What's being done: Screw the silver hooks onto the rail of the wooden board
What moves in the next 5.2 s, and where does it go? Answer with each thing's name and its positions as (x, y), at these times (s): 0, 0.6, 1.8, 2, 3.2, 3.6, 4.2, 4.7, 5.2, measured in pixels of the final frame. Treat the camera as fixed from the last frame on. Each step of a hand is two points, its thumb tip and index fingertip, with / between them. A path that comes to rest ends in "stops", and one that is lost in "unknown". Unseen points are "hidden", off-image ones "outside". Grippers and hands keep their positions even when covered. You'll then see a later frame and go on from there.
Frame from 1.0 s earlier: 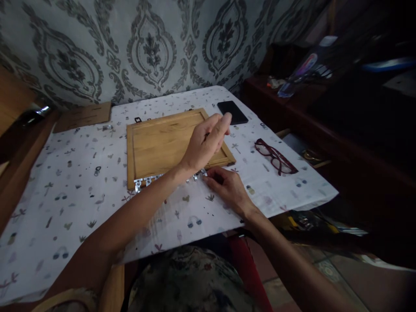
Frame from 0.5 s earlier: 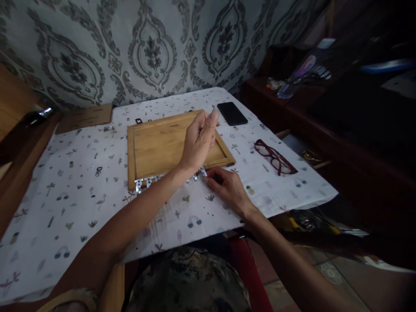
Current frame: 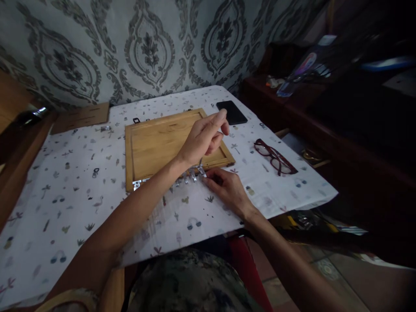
yellow-handled screwdriver: (202, 159) hidden hidden hidden hidden hidden (66, 184) (64, 186) (86, 175)
left hand: (227, 103)/(223, 134) (217, 113)/(215, 141) (237, 122)/(230, 143) (240, 122)/(225, 141) (195, 98)/(195, 129) (111, 122)/(125, 142) (105, 158)/(106, 159) (106, 156)/(108, 158) unknown
right hand: (203, 178)/(205, 181) (203, 178)/(205, 181) (203, 179)/(206, 181) (204, 179)/(206, 182) (205, 178)/(204, 181) (204, 177)/(204, 182) (207, 171)/(207, 172) (205, 171)/(206, 173) (205, 172)/(205, 175)

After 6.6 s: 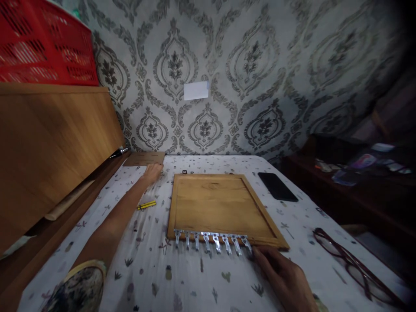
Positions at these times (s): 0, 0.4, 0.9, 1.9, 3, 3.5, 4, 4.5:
silver hook: (164, 172) (166, 173) (197, 219) (262, 288) (280, 270) (260, 250) stops
left hand: (166, 172)/(164, 166) (167, 168)/(166, 166) (196, 214)/(194, 212) (249, 287)/(255, 272) (247, 239)/(255, 241) (237, 233)/(250, 241) (235, 234)/(252, 241) (233, 232)/(250, 239)
right hand: (252, 249)/(250, 256) (252, 249)/(250, 256) (243, 259)/(241, 263) (273, 299)/(272, 305) (279, 274)/(277, 283) (261, 256)/(259, 262) stops

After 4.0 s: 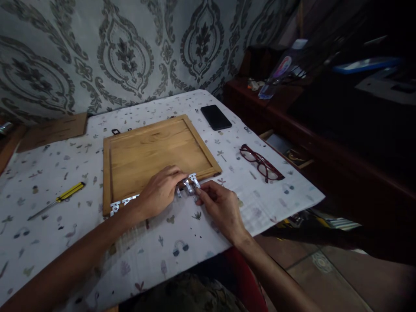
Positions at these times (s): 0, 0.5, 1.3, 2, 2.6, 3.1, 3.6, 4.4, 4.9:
left hand: (174, 180)/(191, 179) (172, 179)/(189, 178) (178, 183)/(192, 180) (183, 184)/(189, 185) (182, 186)/(191, 181) (185, 185)/(190, 186) (184, 187)/(189, 188) (187, 171)/(186, 172) (185, 184)/(189, 180)

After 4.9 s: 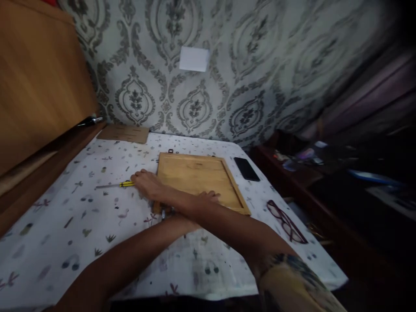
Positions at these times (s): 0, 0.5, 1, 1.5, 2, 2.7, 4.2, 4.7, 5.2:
yellow-handled screwdriver: (122, 185) (216, 175) (280, 202) (261, 194) (259, 193) (256, 193) (271, 200) (258, 200) (247, 200)
left hand: (219, 213)/(221, 212) (220, 209)/(222, 216) (219, 211)/(221, 215) (220, 214)/(223, 216) (218, 214)/(223, 214) (218, 214)/(223, 216) (233, 223)/(229, 212) (234, 217)/(231, 214) (230, 214)/(225, 205)
right hand: (139, 183)/(134, 186) (233, 159)/(228, 167) (299, 182)/(287, 199) (270, 179)/(266, 199) (271, 180)/(265, 199) (262, 181)/(262, 200) (283, 198)/(280, 215) unknown

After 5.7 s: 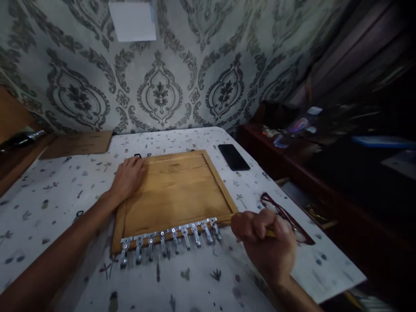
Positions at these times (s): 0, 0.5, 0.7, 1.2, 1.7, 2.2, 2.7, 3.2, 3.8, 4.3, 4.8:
yellow-handled screwdriver: (254, 229) (252, 237) (254, 238) (259, 235) (258, 226) (256, 226) (257, 225) (249, 223) (238, 231) (231, 232) (235, 227)
left hand: (142, 166)/(144, 161) (136, 168)/(141, 161) (135, 170)/(140, 163) (161, 200)/(170, 195) (204, 286)/(228, 250) (205, 283)/(224, 245) (211, 276)/(221, 244) (209, 285)/(230, 254) (151, 253)/(162, 237) (77, 183)/(71, 177) (97, 180)/(93, 172)
right hand: (277, 215)/(261, 241) (269, 214)/(257, 239) (268, 216)/(257, 239) (280, 214)/(262, 240) (274, 209)/(269, 237) (273, 208)/(271, 234) (274, 211)/(275, 237) (263, 205)/(262, 233) (239, 199)/(239, 222) (240, 203)/(241, 223) (242, 206)/(246, 222)

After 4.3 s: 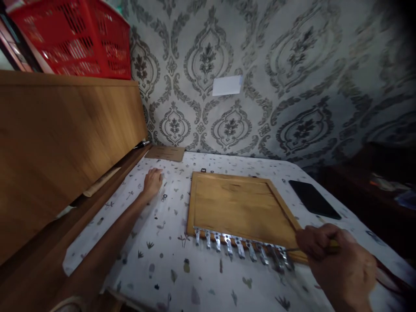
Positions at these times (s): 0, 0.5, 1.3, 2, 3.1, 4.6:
yellow-handled screwdriver: (315, 248) (319, 249) (320, 252) (320, 251) (334, 259) (343, 264)
left hand: (166, 177)/(163, 172) (175, 179)/(173, 173) (170, 181)/(169, 175) (177, 170)/(174, 165) (268, 232)/(268, 234) (286, 247)/(279, 247)
right hand: (328, 223)/(328, 245) (330, 231)/(335, 250) (336, 231)/(333, 252) (337, 228)/(329, 252) (372, 239)/(345, 257) (386, 246)/(350, 260)

